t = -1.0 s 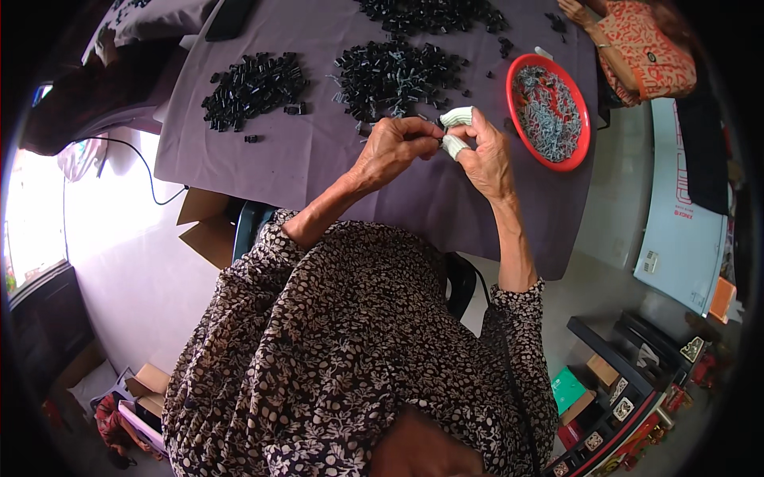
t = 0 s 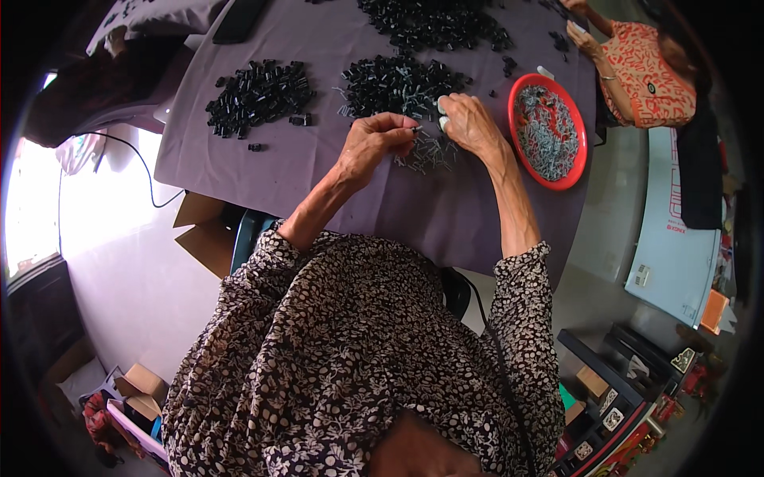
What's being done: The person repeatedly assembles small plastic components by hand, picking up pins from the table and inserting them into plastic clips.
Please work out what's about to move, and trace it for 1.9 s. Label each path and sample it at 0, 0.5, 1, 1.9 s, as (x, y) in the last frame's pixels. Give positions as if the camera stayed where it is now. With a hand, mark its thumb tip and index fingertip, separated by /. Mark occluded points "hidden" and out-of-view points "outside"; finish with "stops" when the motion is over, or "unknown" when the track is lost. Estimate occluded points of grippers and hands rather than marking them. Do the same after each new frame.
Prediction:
small grey pin: (417, 129) (419, 128) (440, 120) (481, 124)
black plastic clip: hidden hidden (470, 107) (495, 121)
left hand: (412, 130)/(415, 126) (413, 131)/(417, 129) (432, 123)/(436, 120) (471, 127)/(478, 120)
right hand: (451, 116)/(451, 111) (447, 109)/(451, 104) (487, 101)/(470, 99) (513, 126)/(503, 110)

